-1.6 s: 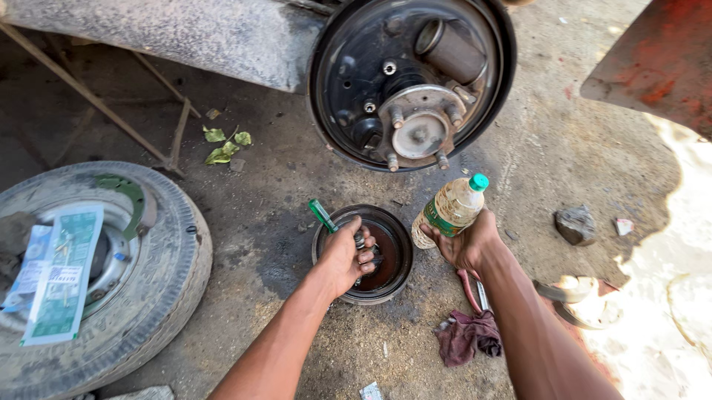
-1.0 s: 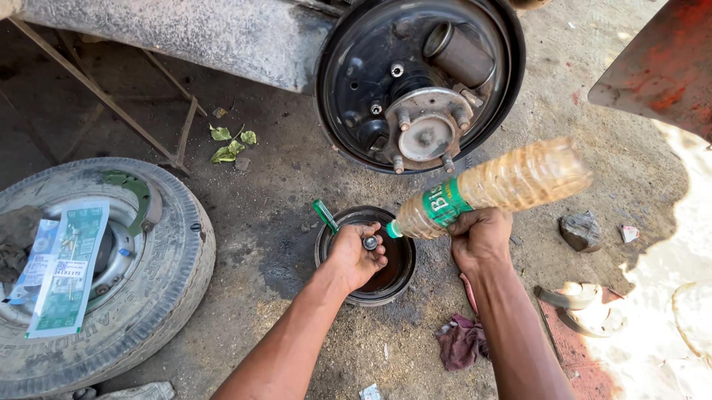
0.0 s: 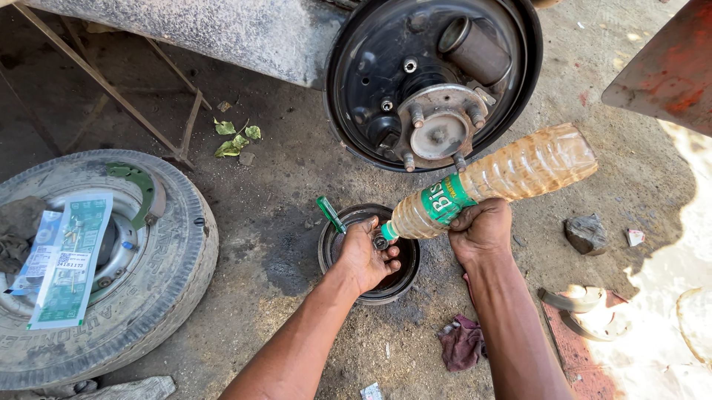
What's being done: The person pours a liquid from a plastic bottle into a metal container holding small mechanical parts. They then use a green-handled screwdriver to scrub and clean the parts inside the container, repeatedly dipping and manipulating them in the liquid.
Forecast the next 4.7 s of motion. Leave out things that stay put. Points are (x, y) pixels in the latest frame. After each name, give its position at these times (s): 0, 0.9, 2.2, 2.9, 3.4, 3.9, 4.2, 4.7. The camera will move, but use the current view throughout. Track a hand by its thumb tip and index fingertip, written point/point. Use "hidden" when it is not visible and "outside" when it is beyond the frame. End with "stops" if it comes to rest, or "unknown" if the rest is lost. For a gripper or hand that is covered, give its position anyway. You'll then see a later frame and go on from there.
plastic bottle with green cap and label: (489, 186) (486, 185) (503, 187) (499, 188) (501, 186) (504, 184) (514, 180) (509, 179)
small metal brake piston: (380, 242) (373, 244) (367, 243) (366, 244) (364, 240) (370, 242) (375, 242) (375, 237)
left hand: (374, 221)/(386, 228) (374, 231)/(377, 224) (367, 229)/(375, 228) (365, 229)/(362, 235) (341, 220)/(367, 232) (370, 223)/(375, 230) (375, 226)/(380, 233) (377, 231)/(376, 232)
right hand: (464, 207)/(465, 179) (456, 212)/(465, 180) (469, 209)/(477, 186) (465, 212)/(471, 187) (468, 208)/(475, 183) (471, 204)/(479, 180) (482, 205)/(489, 179) (474, 202)/(481, 174)

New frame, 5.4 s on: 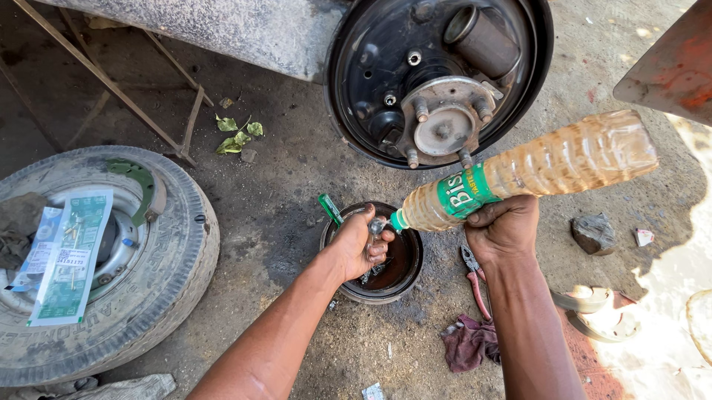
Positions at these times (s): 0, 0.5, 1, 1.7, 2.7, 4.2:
plastic bottle with green cap and label: (521, 173) (518, 175) (520, 174) (477, 197) (454, 207) (452, 209)
small metal brake piston: (377, 227) (381, 229) (385, 217) (390, 200) (373, 223) (152, 239)
left hand: (370, 208)/(378, 226) (382, 215)/(382, 227) (393, 221)/(393, 215) (396, 205)/(398, 201) (373, 234)/(382, 219) (168, 243)/(160, 220)
right hand: (482, 200)/(491, 170) (478, 197)/(486, 168) (485, 199)/(497, 174) (485, 199)/(471, 177) (486, 203)/(453, 210) (389, 249)/(396, 245)

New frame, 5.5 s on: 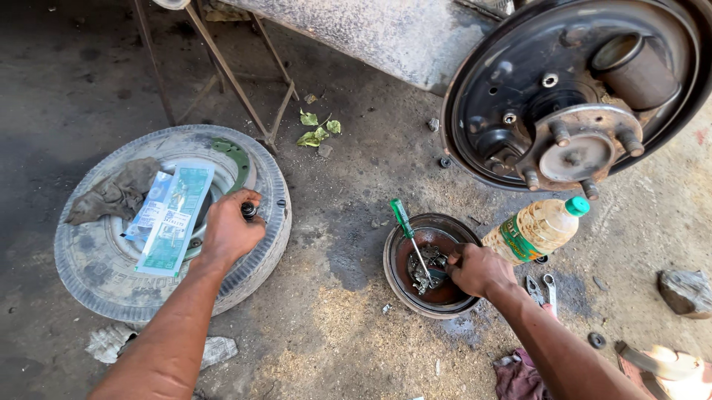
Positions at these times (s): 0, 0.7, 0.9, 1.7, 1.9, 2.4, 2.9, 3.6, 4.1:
small metal brake piston: hidden hidden hidden (431, 269) (432, 260) (441, 251) (444, 245) (444, 248) (439, 244)
small dark piece of sandpaper: hidden hidden hidden (431, 285) (444, 273) (455, 255) (455, 248) (455, 238) (449, 229)
left hand: (254, 218)/(257, 197) (365, 225)/(372, 206) (423, 269)/(429, 259) (428, 249)/(434, 259) (426, 251)/(439, 251) (433, 250)/(440, 239) (436, 246)/(438, 237) (437, 251)/(442, 239) (433, 239)/(437, 230)
right hand: (449, 268)/(453, 263) (451, 283)/(456, 272) (449, 278)/(449, 257) (449, 281)/(440, 263) (465, 278)/(450, 245) (460, 252)/(459, 252) (453, 245)/(453, 254) (455, 233)/(461, 244) (449, 230)/(453, 238)

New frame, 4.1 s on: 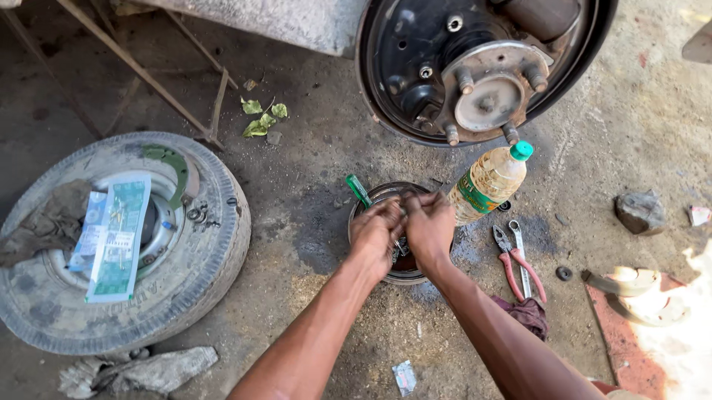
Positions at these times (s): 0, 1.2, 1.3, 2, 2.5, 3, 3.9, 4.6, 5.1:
small dark piece of sandpaper: (408, 197) (396, 192) (391, 195) (400, 201) (430, 190) (419, 196) (399, 206) (403, 202) (400, 199)
left hand: (394, 210)/(397, 200) (381, 203)/(383, 193) (375, 201)/(381, 194) (388, 204)/(395, 194) (394, 203)/(400, 190) (395, 209)/(399, 200) (391, 206)/(394, 199) (391, 207)/(396, 200) (388, 205)/(394, 193)
right hand: (409, 197)/(414, 205) (393, 192)/(399, 198) (389, 199)/(394, 203) (400, 202)/(408, 205) (426, 194)/(426, 195) (411, 198)/(416, 203) (403, 200)/(408, 203) (403, 199)/(408, 206) (421, 190)/(426, 194)

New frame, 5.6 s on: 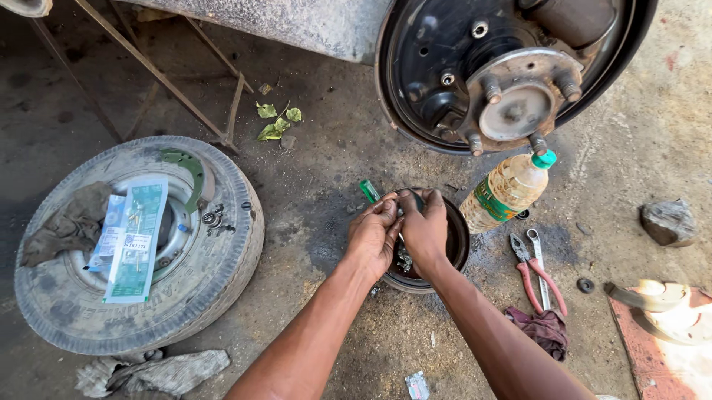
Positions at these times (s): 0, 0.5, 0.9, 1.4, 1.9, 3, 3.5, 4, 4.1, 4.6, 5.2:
right hand: (404, 192)/(409, 197) (401, 193)/(408, 198) (397, 197)/(403, 199) (403, 193)/(407, 194) (407, 197)/(411, 195) (399, 199)/(412, 199) (410, 185)/(415, 189) (394, 200)/(404, 201) (399, 197)/(408, 199) (398, 192)/(410, 193) (399, 209)/(411, 200)

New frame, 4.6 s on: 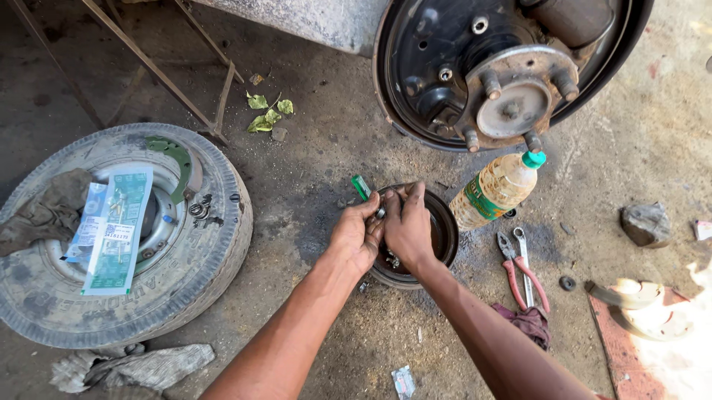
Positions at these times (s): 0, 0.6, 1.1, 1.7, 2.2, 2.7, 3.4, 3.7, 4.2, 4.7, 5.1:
small metal brake piston: (379, 212) (382, 216) (374, 213) (367, 217) (357, 220) (371, 219) (398, 216) (410, 218) (406, 216) (405, 205) (404, 215)
small dark piece of sandpaper: (397, 199) (397, 208) (390, 202) (383, 207) (370, 215) (384, 203) (413, 206) (424, 204) (444, 200) (430, 207) (423, 202)
left hand: (374, 195)/(377, 198) (381, 195)/(382, 199) (369, 196)/(373, 195) (357, 202)/(363, 203) (350, 201)/(357, 201) (364, 204)/(367, 202) (394, 196)/(397, 197) (404, 206)/(411, 204) (398, 205)/(409, 198) (392, 201)/(401, 195) (396, 207)/(403, 200)
right hand: (390, 191)/(402, 192) (391, 207)/(402, 199) (383, 197)/(390, 197) (371, 200)/(381, 203) (361, 214)/(370, 210) (375, 200)/(386, 200) (404, 203)/(413, 205) (417, 205)/(428, 205) (436, 196)/(439, 198) (420, 200)/(421, 200) (417, 195)/(425, 194)

